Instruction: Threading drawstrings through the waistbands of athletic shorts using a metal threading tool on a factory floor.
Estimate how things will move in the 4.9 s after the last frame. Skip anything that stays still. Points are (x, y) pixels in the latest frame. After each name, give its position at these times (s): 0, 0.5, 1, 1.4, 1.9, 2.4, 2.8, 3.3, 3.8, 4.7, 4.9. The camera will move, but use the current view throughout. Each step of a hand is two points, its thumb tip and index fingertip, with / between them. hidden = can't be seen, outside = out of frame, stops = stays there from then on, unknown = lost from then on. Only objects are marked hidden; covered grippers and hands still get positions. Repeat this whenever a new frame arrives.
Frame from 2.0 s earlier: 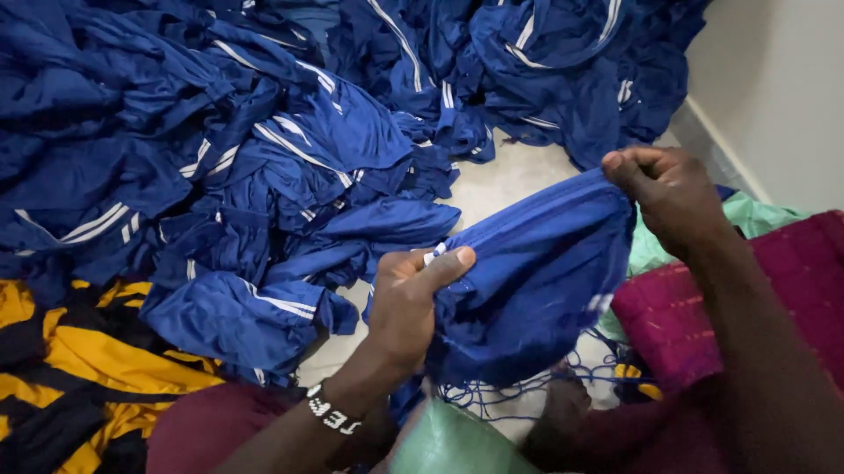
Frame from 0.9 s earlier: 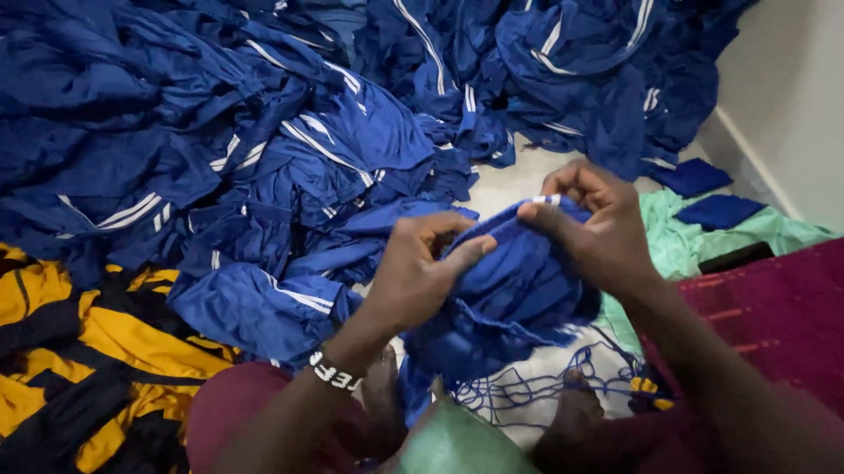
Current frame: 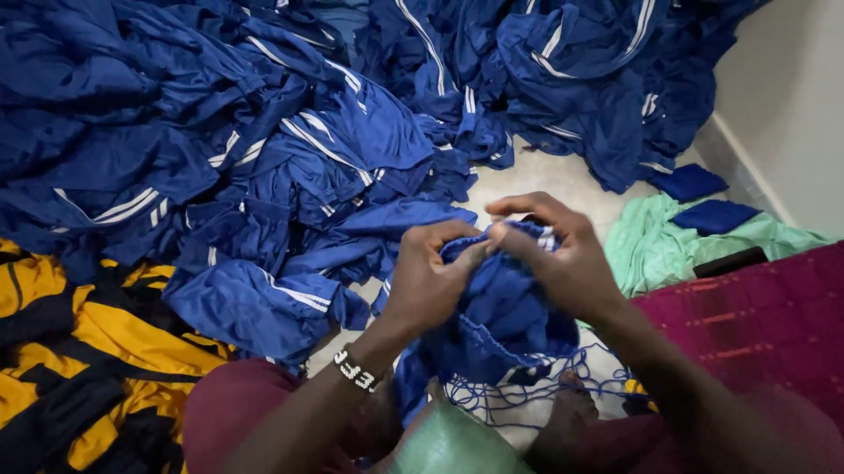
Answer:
blue athletic shorts with white stripes: (501, 309) (506, 281) (496, 303) (507, 297) (502, 287) (494, 313) (502, 317) (485, 309) (490, 320) (492, 329) (488, 324)
left hand: (491, 250)/(492, 251) (445, 263)/(479, 232) (496, 254)/(490, 253) (492, 245)/(495, 242) (454, 253)/(476, 222) (481, 250)/(478, 258) (497, 247)/(489, 265) (479, 232)/(473, 258) (484, 252)/(480, 276) (494, 262)/(492, 287) (494, 247)/(495, 269)
right hand: (491, 242)/(497, 214) (556, 207)/(562, 199) (520, 205)/(512, 209) (524, 217)/(529, 208) (519, 220)/(536, 218) (490, 240)/(487, 240) (514, 236)/(510, 251) (508, 219)/(501, 195) (497, 255)/(500, 255) (499, 256)/(492, 247) (492, 252)/(490, 224)

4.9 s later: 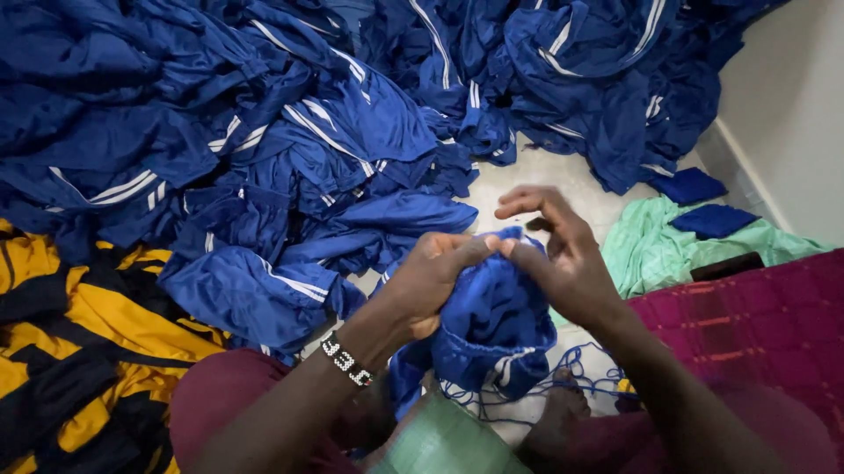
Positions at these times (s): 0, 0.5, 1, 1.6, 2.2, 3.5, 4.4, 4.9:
blue athletic shorts with white stripes: (488, 319) (472, 300) (501, 305) (495, 318) (495, 316) (464, 291) (516, 292) (527, 292)
left hand: (497, 242)/(496, 264) (464, 222)/(465, 243) (493, 248)/(482, 267) (493, 267)/(488, 277) (498, 229)/(496, 247) (452, 178)/(477, 182) (516, 259)/(523, 240) (555, 291)/(548, 302)
right hand: (495, 247)/(494, 219) (594, 174)/(591, 197) (510, 250)/(516, 226) (518, 251)/(520, 246) (506, 233)/(521, 259) (478, 228)/(466, 212) (620, 177)/(568, 195) (580, 174)/(549, 210)

